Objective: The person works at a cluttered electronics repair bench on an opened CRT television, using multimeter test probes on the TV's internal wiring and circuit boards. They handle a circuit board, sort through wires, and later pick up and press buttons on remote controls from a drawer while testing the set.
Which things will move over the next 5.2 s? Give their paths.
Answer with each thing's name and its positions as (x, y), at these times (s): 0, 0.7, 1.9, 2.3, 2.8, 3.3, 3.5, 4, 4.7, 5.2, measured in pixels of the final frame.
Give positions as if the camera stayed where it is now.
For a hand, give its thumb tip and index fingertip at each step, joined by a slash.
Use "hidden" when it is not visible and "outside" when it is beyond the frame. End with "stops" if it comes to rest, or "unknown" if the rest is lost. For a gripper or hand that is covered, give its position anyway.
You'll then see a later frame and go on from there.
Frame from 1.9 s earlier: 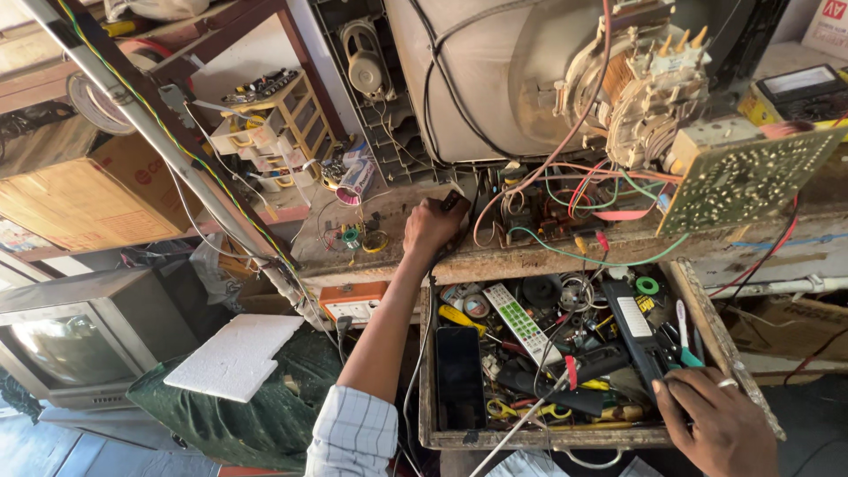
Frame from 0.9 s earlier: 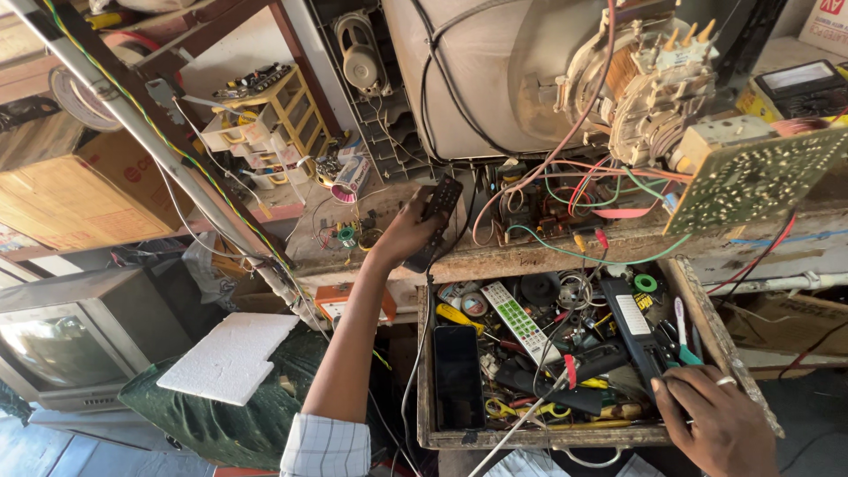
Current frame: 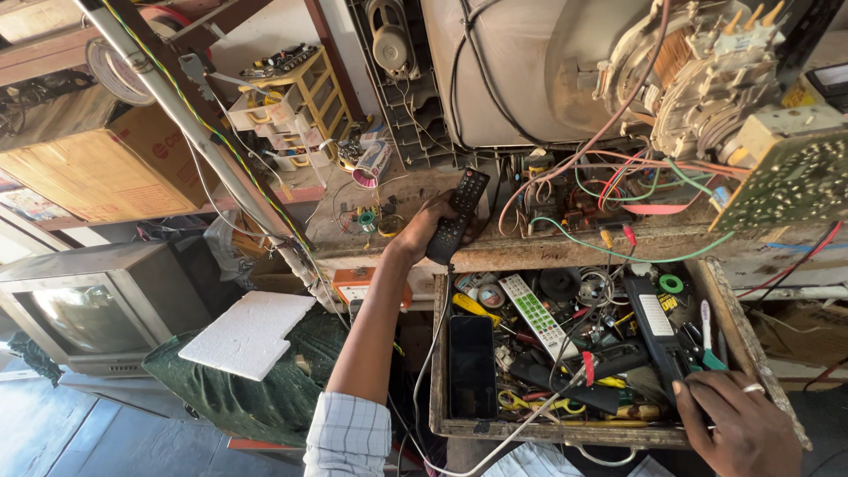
left hand: (455, 212)/(469, 199) (471, 206)/(473, 185) (459, 215)/(475, 181) (464, 223)/(467, 181) (469, 221)/(474, 179) stops

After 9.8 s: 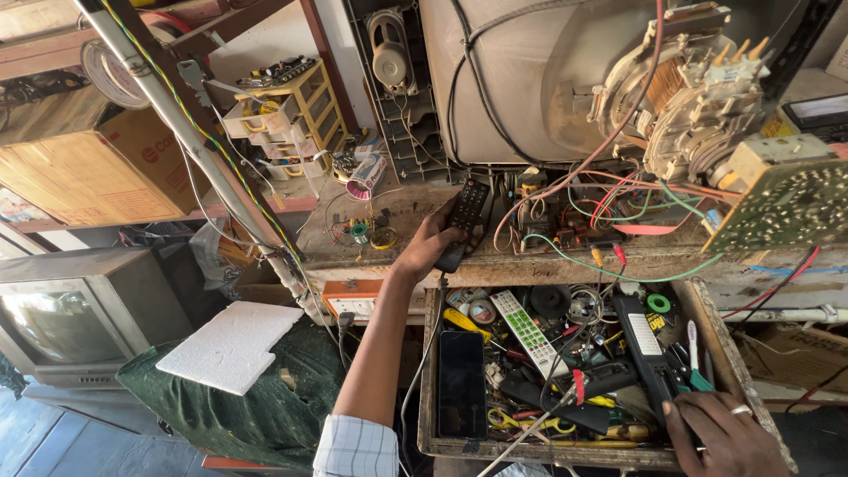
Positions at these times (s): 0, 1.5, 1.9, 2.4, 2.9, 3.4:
left hand: (462, 237)/(461, 196) (448, 227)/(459, 195) stops

